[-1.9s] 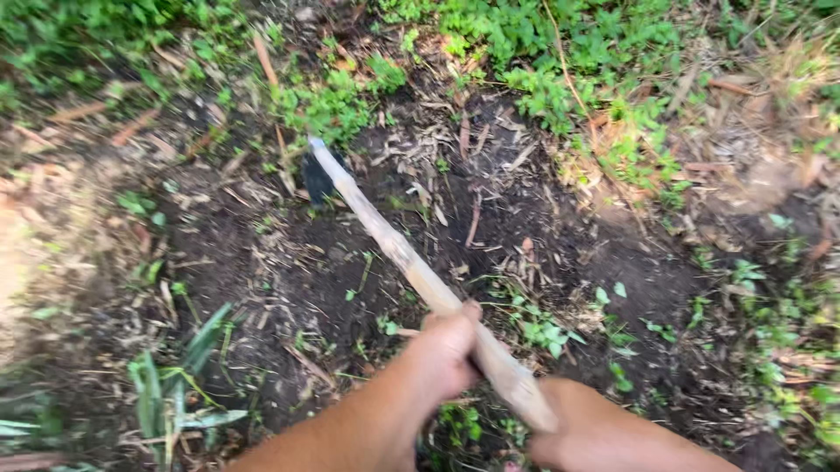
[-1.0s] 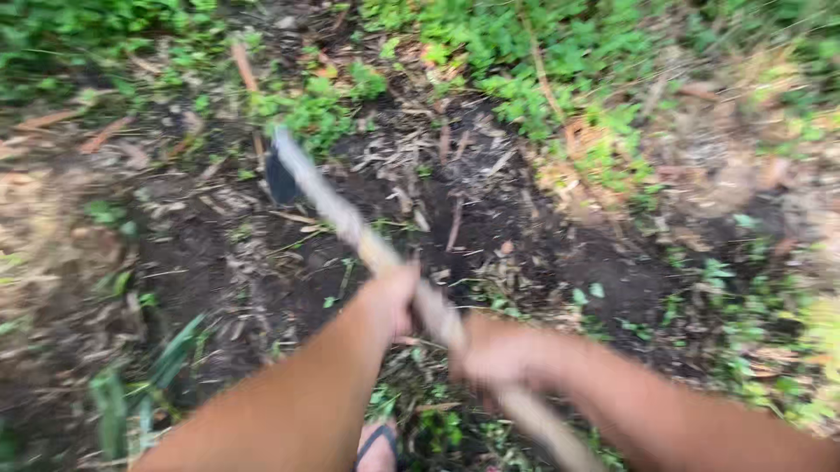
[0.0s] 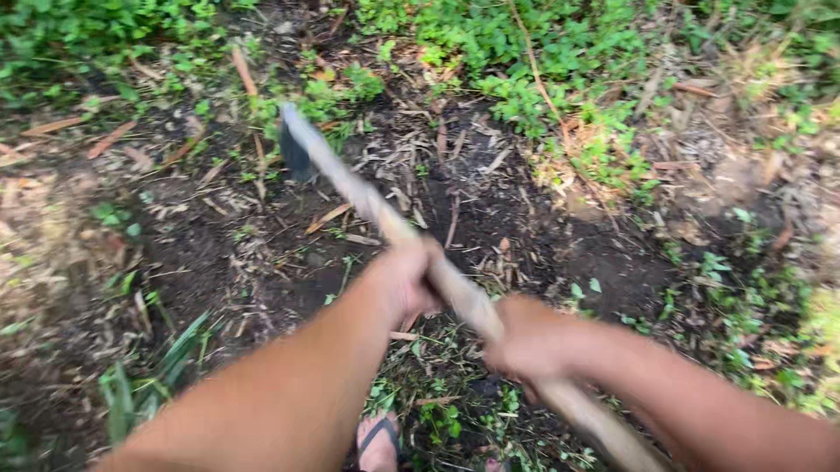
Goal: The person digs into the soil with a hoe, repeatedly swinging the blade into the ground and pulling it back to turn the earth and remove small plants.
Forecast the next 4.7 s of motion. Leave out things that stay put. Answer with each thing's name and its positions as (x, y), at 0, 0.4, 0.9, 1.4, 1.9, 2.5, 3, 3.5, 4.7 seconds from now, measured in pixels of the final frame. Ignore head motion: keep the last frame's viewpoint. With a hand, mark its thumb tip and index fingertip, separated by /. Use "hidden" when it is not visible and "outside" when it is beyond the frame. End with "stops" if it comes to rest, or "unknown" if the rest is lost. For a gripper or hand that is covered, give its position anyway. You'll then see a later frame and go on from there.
hoe with wooden handle: (396, 232) (428, 315) (329, 128) (439, 324) (336, 104) (364, 301) (282, 100) (320, 239) (332, 289)
left hand: (437, 240)/(450, 249) (511, 361)/(511, 362) (379, 150)/(382, 158) (514, 363)/(524, 370) (385, 113)/(392, 124) (416, 314)/(427, 325) (333, 103)/(340, 111) (348, 233)/(356, 254) (371, 294)/(387, 306)
right hand: (496, 361)/(500, 350) outside/(553, 443) (408, 262)/(420, 239) (548, 465)/(544, 441) (443, 279)/(458, 255) (499, 424)/(487, 377) (401, 302)/(433, 273) (396, 359)/(392, 330) (463, 432)/(457, 403)

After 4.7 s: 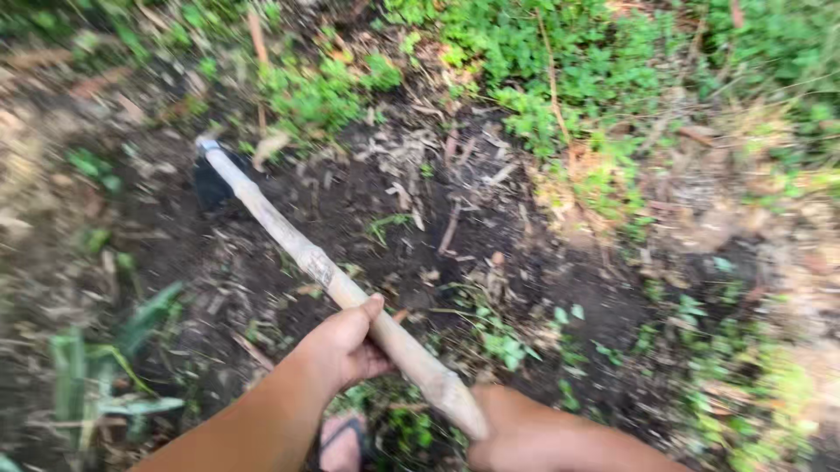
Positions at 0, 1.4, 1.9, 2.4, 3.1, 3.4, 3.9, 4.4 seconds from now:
hoe with wooden handle: (341, 288) (373, 288) (330, 178) (441, 338) (470, 411) (500, 369) (499, 300) (519, 266)
left hand: (379, 298)/(393, 312) (416, 298)/(417, 296) (319, 131)/(312, 154) (479, 343)/(471, 354) (528, 419)/(538, 437) (561, 412)/(551, 414) (528, 324)/(524, 328) (534, 269)/(538, 286)
right hand: (465, 461)/(460, 427) outside/(524, 447) (407, 320)/(412, 302) outside outside outside (552, 444)/(544, 426) (577, 373)/(571, 374)

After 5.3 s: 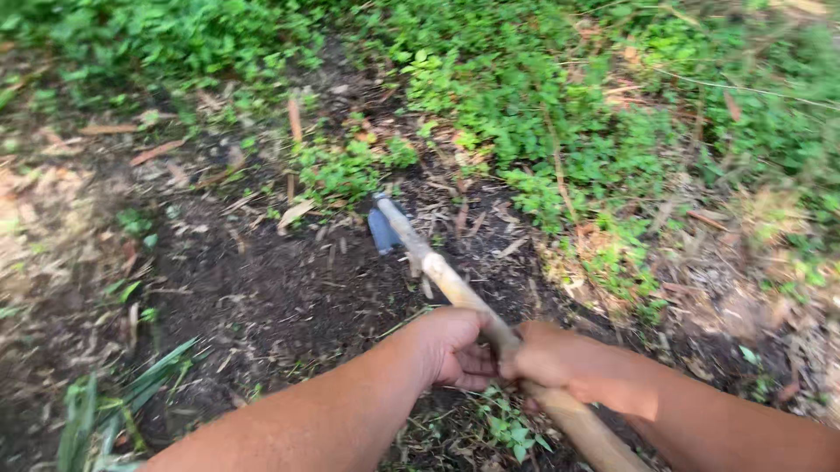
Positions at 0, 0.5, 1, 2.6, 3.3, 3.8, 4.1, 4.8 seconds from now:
hoe with wooden handle: (457, 291) (432, 259) (441, 260) (523, 308) (555, 274) (555, 329) (575, 200) (557, 316)
left hand: (498, 327)/(504, 340) (414, 236)/(426, 252) (468, 276)/(470, 288) (556, 329)/(550, 343) (526, 309)/(523, 329) (586, 364)/(584, 378) (594, 211)/(587, 225) (596, 357)/(593, 363)
right hand: (499, 372)/(492, 360) (511, 335)/(517, 315) (504, 365)/(511, 357) outside (574, 343)/(579, 345) outside (584, 360)/(600, 345) outside

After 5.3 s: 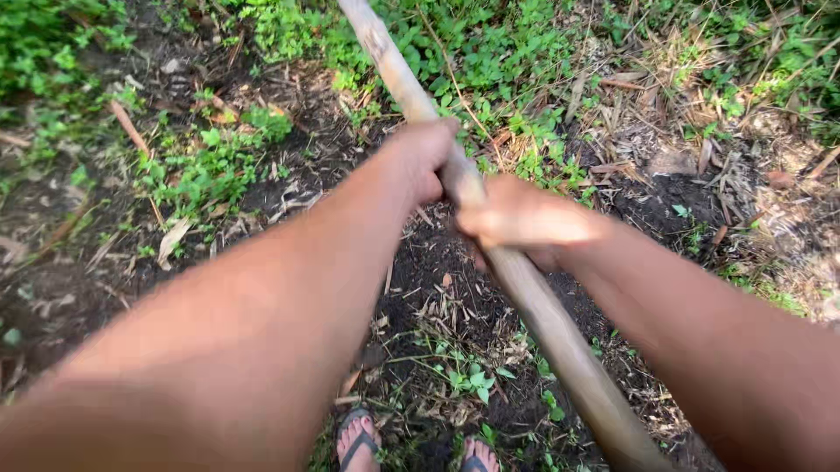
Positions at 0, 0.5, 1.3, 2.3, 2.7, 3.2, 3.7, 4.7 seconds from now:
hoe with wooden handle: (423, 115) (467, 291) (414, 282) (367, 230) (375, 233) (373, 228) (368, 209) (319, 167)
left hand: (463, 124)/(467, 140) (516, 318)/(520, 327) (491, 270)/(499, 282) (409, 224)/(416, 233) (418, 237)/(426, 251) (423, 233)/(428, 249) (419, 214)/(425, 228) (399, 163)/(413, 156)
right hand: (460, 233)/(469, 227) (564, 466)/(565, 455) (510, 383)/(517, 371) (412, 326)/(423, 314) (419, 322)/(429, 317) (412, 313)/(427, 307) (409, 283)/(425, 283) (358, 197)/(362, 184)

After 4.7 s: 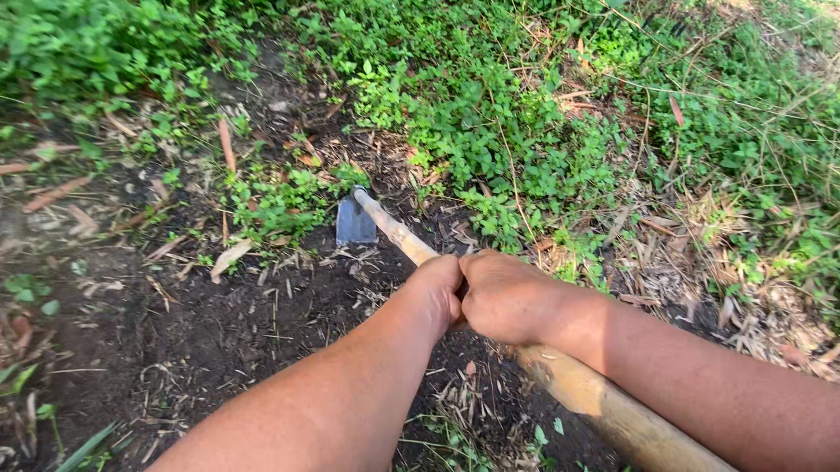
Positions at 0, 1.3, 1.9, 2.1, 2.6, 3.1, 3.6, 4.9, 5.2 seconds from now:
hoe with wooden handle: (420, 253) (520, 316) (463, 280) (453, 298) (439, 389) (456, 244) (478, 395) (586, 329) (573, 361)
left hand: (479, 263)/(493, 260) (487, 264)/(493, 263) (495, 297)/(501, 305) (489, 319)/(493, 327) (488, 410)/(485, 405) (485, 275)/(484, 285) (538, 432)/(534, 444) (604, 359)/(601, 364) (587, 399)/(586, 408)
right hand: (470, 298)/(467, 284) (532, 325)/(529, 330) (511, 341)/(516, 331) (494, 375)/(495, 375) outside (472, 336)/(478, 320) outside (618, 463)/(621, 400) (609, 467)/(600, 425)

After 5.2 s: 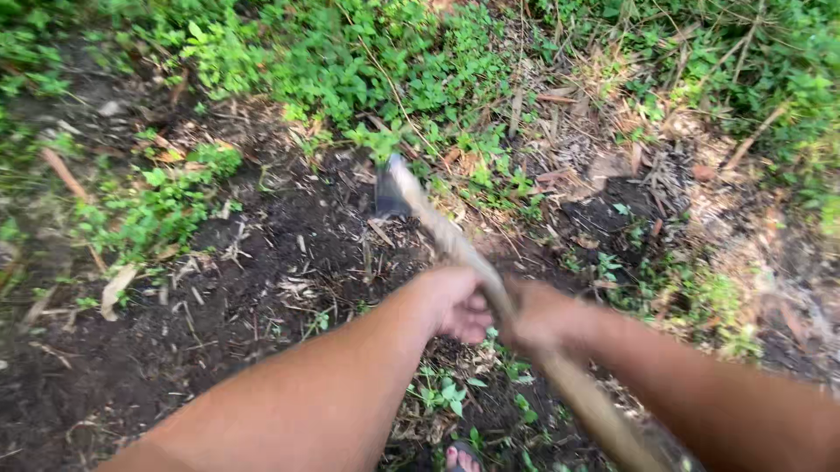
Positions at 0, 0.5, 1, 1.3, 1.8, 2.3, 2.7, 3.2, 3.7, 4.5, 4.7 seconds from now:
hoe with wooden handle: (466, 256) (439, 316) (376, 333) (405, 357) (385, 257) (430, 303) (380, 198) (402, 296) (396, 277) (402, 268) (397, 289)
left hand: (491, 286)/(495, 294) (486, 341)/(492, 351) (418, 317)/(428, 334) (470, 357)/(481, 368) (419, 258)/(437, 288) (496, 338)/(500, 346) (419, 213)/(429, 226) (471, 331)/(474, 334) (434, 290)/(448, 297) (449, 284)/(464, 306) (442, 298)/(447, 305)
right hand: (511, 340)/(504, 304) (537, 470)/(511, 399) (509, 440)/(487, 371) (565, 448)/(533, 392) (459, 352)/(442, 283) (545, 454)/(520, 374) (423, 297)/(409, 256) (520, 410)/(497, 358) (438, 356)/(429, 313) (460, 343)/(460, 336) (456, 378)/(457, 360)

